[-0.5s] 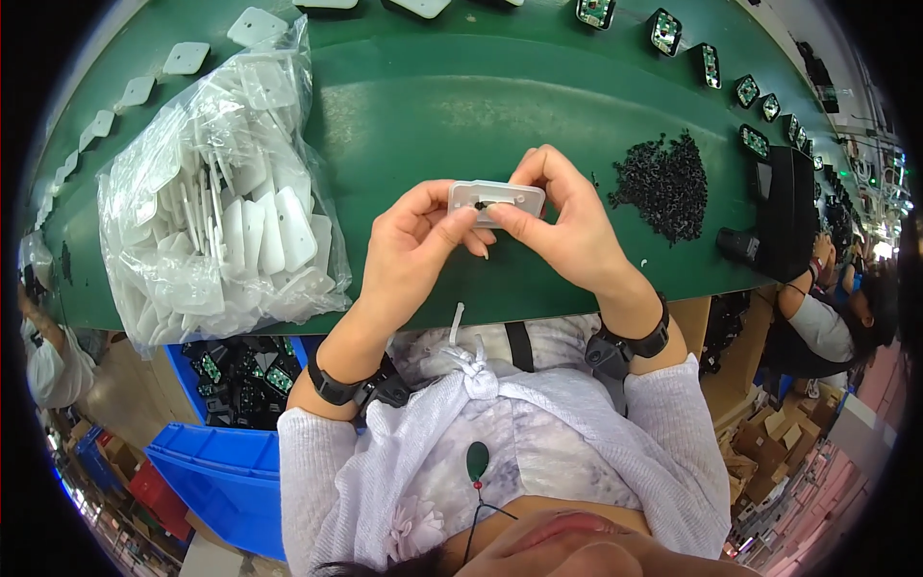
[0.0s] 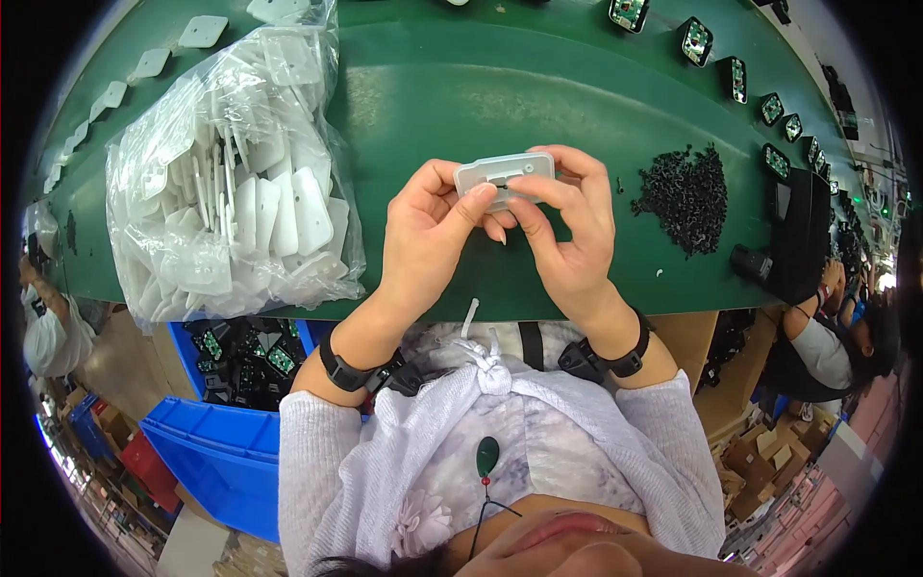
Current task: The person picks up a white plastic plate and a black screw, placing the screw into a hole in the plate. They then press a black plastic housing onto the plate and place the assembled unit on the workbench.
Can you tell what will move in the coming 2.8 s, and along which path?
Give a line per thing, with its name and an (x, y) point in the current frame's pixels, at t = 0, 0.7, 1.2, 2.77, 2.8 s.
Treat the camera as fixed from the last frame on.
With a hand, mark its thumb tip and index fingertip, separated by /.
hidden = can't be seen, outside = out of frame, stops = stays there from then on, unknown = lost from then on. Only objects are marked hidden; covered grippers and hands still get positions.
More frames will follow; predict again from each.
white plastic plate: (505, 179) (527, 207) (464, 177) (473, 161) (474, 161)
small black screw: (500, 185) (471, 176) (453, 171) hidden hidden
black plastic housing with circuit board: (627, 12) (627, 12) (627, 12) (464, 183) (465, 184)
left hand: (487, 184)/(483, 182) (513, 213)/(509, 201) (436, 157)/(442, 150) (432, 206)/(466, 164) (432, 207)/(467, 165)
right hand: (514, 199)/(519, 180) (529, 218)/(539, 196) (582, 29)/(597, 10) (522, 195)/(488, 164) (522, 195)/(488, 165)

